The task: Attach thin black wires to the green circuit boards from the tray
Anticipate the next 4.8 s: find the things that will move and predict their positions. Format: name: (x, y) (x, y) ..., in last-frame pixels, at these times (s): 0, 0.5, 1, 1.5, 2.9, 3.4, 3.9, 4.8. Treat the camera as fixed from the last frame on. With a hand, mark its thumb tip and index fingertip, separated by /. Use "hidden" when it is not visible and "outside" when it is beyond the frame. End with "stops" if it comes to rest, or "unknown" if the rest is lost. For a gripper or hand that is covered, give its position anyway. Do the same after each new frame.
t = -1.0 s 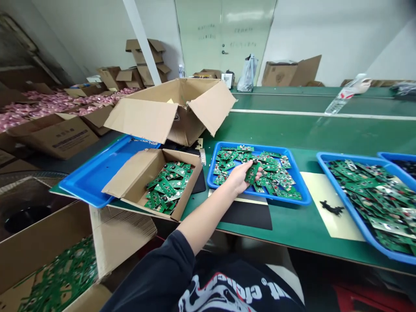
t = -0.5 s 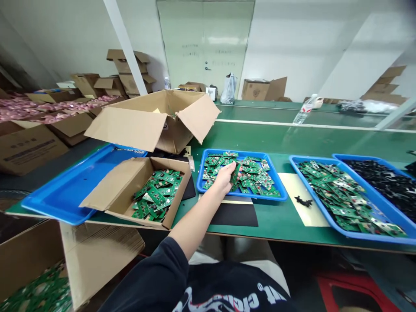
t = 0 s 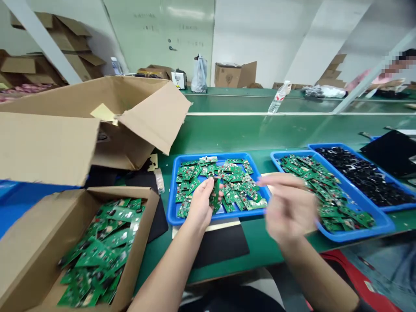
green circuit board: (215, 194) (215, 186) (219, 192) (225, 196) (347, 201) hidden hidden hidden
left hand: (217, 176)/(219, 182) (216, 180)/(220, 184) (222, 180)/(223, 181) (233, 186)/(228, 178) (235, 183)/(221, 173) unknown

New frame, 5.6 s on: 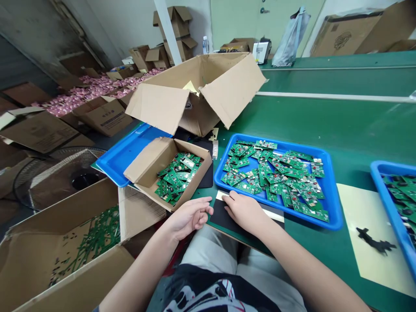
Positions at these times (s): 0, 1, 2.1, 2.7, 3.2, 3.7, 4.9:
thin black strip: hidden hidden hidden hidden (231, 196) (230, 198) (355, 160)
left hand: (211, 206)/(213, 199) (223, 203)/(216, 205) (221, 205)/(218, 199) (217, 207)/(216, 199) (204, 203)/(208, 197) (228, 213)/(226, 195) (238, 161)/(233, 157)
right hand: (229, 207)/(225, 203) (222, 208)/(218, 205) (224, 203)/(223, 206) (223, 207)/(221, 210) (232, 185)/(236, 190) (226, 193)/(230, 193) (414, 118)/outside

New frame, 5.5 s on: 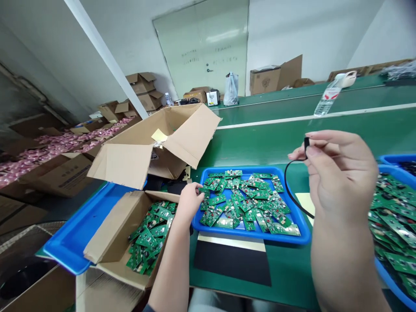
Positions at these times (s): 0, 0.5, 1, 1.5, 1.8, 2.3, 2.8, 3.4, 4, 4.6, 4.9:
thin black strip: (287, 178) (288, 178) (266, 152) (255, 160) (256, 171) (249, 168) (253, 167) (253, 168) (252, 170) stops
green circuit board: (204, 191) (232, 160) (234, 162) (226, 161) (220, 158) (224, 161) (226, 161) (226, 162) (223, 163) (226, 163) (228, 164)
left hand: (201, 193)/(203, 188) (226, 159)/(219, 143) (235, 150)/(233, 145) (233, 150)/(230, 142) (239, 156)/(228, 140) (238, 158)/(232, 140) (239, 156)/(235, 139) (240, 160)/(237, 137) (239, 160)/(236, 138) (238, 161)/(241, 137) (238, 163)/(245, 137)
right hand: (304, 149)/(310, 137) (285, 156)/(286, 139) (269, 160)/(261, 143) (261, 167)/(255, 140) (256, 175)/(241, 151) (256, 175)/(237, 153) (261, 174)/(242, 154) (260, 174)/(242, 156) (259, 176)/(241, 157) stops

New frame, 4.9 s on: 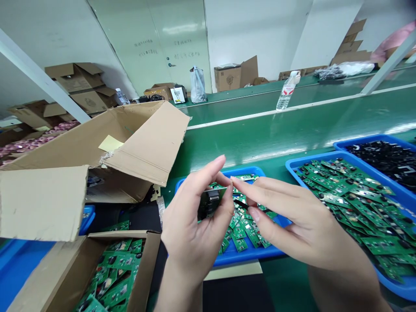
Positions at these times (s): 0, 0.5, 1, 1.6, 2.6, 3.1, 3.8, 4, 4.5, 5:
thin black strip: (243, 205) (252, 204) (254, 204) (256, 206) (281, 198) (284, 201) (263, 202) (274, 194) (260, 192) (267, 193)
green circuit board: (209, 202) (207, 204) (206, 205) (203, 205) (208, 204) (218, 205) (215, 201) (210, 197) (215, 201) (209, 198)
left hand: (223, 190)/(232, 157) (223, 189)/(228, 156) (221, 191)/(226, 155) (219, 190)/(221, 155) (237, 193)/(226, 161) (248, 198)/(240, 162) (249, 196)/(236, 161) (240, 190)/(229, 158) (244, 197)/(232, 159) (234, 194)/(227, 159)
right hand: (254, 208)/(225, 185) (255, 205)/(227, 184) (254, 207)/(228, 184) (258, 205)/(233, 176) (258, 200)/(257, 177) (256, 201)/(255, 207) (259, 200)/(257, 206) (253, 197)/(253, 207) (243, 195)/(238, 190) (246, 194)/(240, 187)

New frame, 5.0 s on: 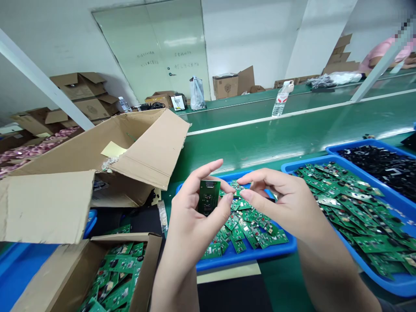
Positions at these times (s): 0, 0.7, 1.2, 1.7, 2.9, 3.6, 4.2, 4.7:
thin black strip: (260, 192) (244, 191) (237, 196) (245, 193) (262, 188) (262, 187) (260, 183) (257, 183)
green circuit board: (209, 197) (204, 193) (206, 195) (199, 193) (198, 193) (204, 190) (224, 201) (223, 192)
left hand: (231, 194)/(224, 163) (224, 190)/(217, 162) (228, 190)/(221, 164) (223, 185)/(213, 163) (220, 188)/(212, 164) (230, 181)/(212, 162) (233, 184)/(240, 169) (228, 175)/(236, 170)
right hand: (241, 194)/(236, 188) (247, 200)/(233, 176) (244, 199)/(228, 177) (242, 193)/(243, 205) (255, 187)/(255, 199) (254, 187)/(253, 198) (251, 184)/(247, 196) (248, 184)/(244, 195)

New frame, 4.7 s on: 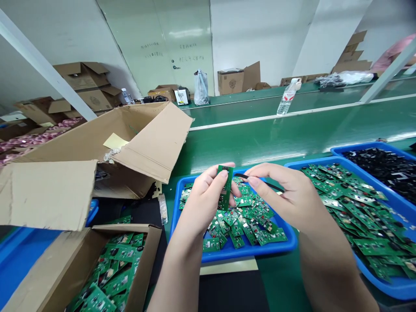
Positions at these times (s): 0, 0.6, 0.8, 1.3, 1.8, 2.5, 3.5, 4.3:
thin black strip: (260, 179) (253, 182) (253, 181) (252, 181) (252, 181) (252, 181) (256, 173) (250, 171)
green circuit board: (224, 187) (229, 189) (231, 188) (231, 188) (229, 185) (231, 185) (232, 177) hidden
left hand: (231, 171)/(239, 165) (232, 175)/(245, 166) (234, 175)/(247, 167) (234, 172)/(249, 174) (231, 171)/(245, 171) (233, 173)/(246, 168) (235, 172)/(233, 195) (242, 179)/(236, 202)
right hand: (251, 180)/(246, 191) (246, 180)/(247, 192) (246, 179)/(248, 192) (246, 179)/(247, 193) (246, 180)/(246, 192) (246, 177)/(245, 190) (248, 171)/(242, 175) (244, 179)/(234, 151)

